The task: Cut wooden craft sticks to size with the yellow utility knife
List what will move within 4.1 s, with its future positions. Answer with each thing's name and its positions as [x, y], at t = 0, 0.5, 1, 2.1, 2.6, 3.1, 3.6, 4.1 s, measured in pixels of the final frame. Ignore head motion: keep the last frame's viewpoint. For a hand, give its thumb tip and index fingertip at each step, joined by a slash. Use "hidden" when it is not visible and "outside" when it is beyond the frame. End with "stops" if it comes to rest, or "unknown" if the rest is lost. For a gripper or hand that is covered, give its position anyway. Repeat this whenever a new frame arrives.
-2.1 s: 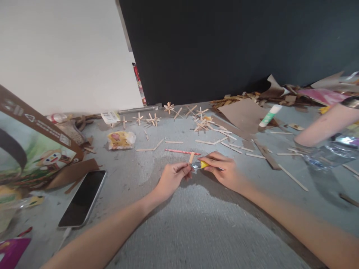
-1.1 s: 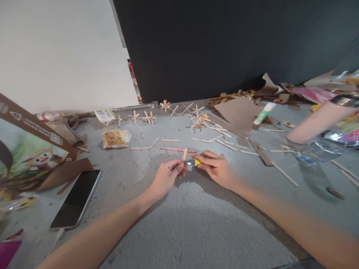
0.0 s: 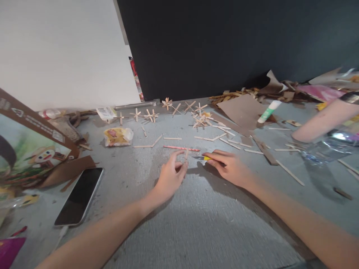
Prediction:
yellow utility knife: [206, 158] [207, 158] [200, 168] stops
short wooden craft stick: [186, 158] [183, 169] [185, 173] [187, 169] stops
left hand: [188, 163]/[186, 154] [185, 166]/[185, 158] [189, 170]/[189, 167] [192, 177]/[190, 165] stops
right hand: [208, 159]/[199, 157] [211, 160]/[201, 154] [207, 170]/[195, 165] [202, 173]/[203, 171] [200, 169]/[208, 174] [194, 169]/[211, 176] [195, 164]/[213, 176] [197, 162]/[212, 174]

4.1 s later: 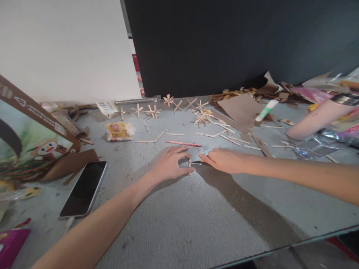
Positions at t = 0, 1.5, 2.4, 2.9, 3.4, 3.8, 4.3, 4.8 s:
right hand: [199, 156]/[213, 168] [202, 158]/[209, 164] [204, 157]/[210, 164] [205, 160]/[205, 161] [204, 158]/[210, 165] [204, 158]/[211, 165] [204, 159]/[209, 164] [202, 156]/[211, 167]

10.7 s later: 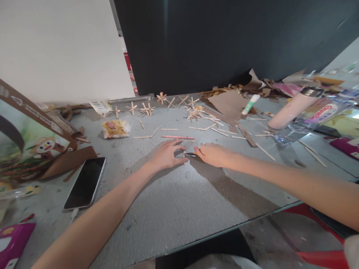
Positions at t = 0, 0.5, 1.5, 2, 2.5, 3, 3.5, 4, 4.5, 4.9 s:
yellow utility knife: [195, 154] [195, 154] [194, 155] [192, 153] [188, 150] [195, 154] [199, 154] [202, 147] [205, 141] [205, 140]
short wooden craft stick: [184, 155] [184, 155] [183, 155] [184, 155] [185, 155] [185, 153] [183, 153] [186, 157] [186, 153] [184, 145]
left hand: [187, 161]/[185, 151] [188, 161]/[186, 152] [187, 161]/[186, 151] [188, 160]/[188, 150] [188, 160]/[189, 151] [181, 144]/[181, 137] [183, 155]/[184, 147] [191, 164]/[187, 152] [188, 156]/[181, 156] [181, 152]/[182, 158]

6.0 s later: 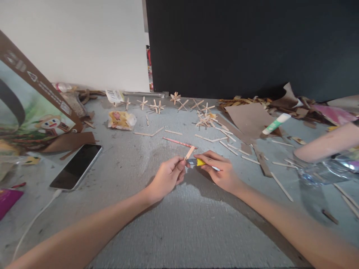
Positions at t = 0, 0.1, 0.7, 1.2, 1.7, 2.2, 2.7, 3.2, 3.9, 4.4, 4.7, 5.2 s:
yellow utility knife: [200, 162] [200, 162] [199, 162] [198, 162] [198, 160] [199, 158] [199, 159] [208, 157] [204, 156] [207, 163] [200, 165] [197, 166]
short wooden craft stick: [188, 155] [188, 155] [188, 155] [187, 154] [185, 152] [186, 150] [185, 150] [185, 151] [188, 170] [187, 162] [184, 164] [184, 165]
left hand: [188, 159]/[185, 170] [188, 159]/[184, 172] [189, 158]/[182, 171] [188, 158]/[180, 171] [185, 157]/[184, 170] [188, 160]/[186, 166] [189, 161]/[188, 159] [187, 161]/[187, 162] [188, 176]/[189, 174] [188, 168]/[193, 159] [187, 171]/[191, 165] [188, 176]/[190, 157]
right hand: [202, 164]/[191, 157] [202, 164]/[190, 158] [201, 163]/[190, 158] [202, 163]/[190, 157] [201, 162]/[193, 152] [203, 160]/[197, 151] [204, 160]/[196, 151] [207, 161]/[198, 154] [193, 158]/[198, 165] [209, 167]/[202, 164] [204, 169]/[196, 164] [200, 170]/[195, 165]

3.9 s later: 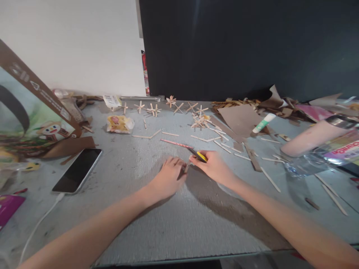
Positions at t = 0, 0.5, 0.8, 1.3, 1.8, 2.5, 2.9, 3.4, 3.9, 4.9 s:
yellow utility knife: [200, 155] [204, 162] [197, 163] [194, 165] [198, 164] [196, 164] [196, 163] [194, 164] stops
short wooden craft stick: [186, 169] [185, 161] [182, 164] stops
left hand: [186, 174]/[187, 173] [186, 168]/[190, 158] [185, 170]/[189, 164] [187, 174]/[188, 157] [186, 173]/[187, 162] stops
right hand: [190, 157]/[195, 164] [205, 165]/[199, 163] [200, 167]/[193, 163] [197, 168]/[192, 165] [199, 166]/[196, 165] [201, 167]/[196, 164] [203, 167]/[194, 162] [202, 167]/[193, 164] [200, 171]/[191, 165] [201, 171]/[192, 165]

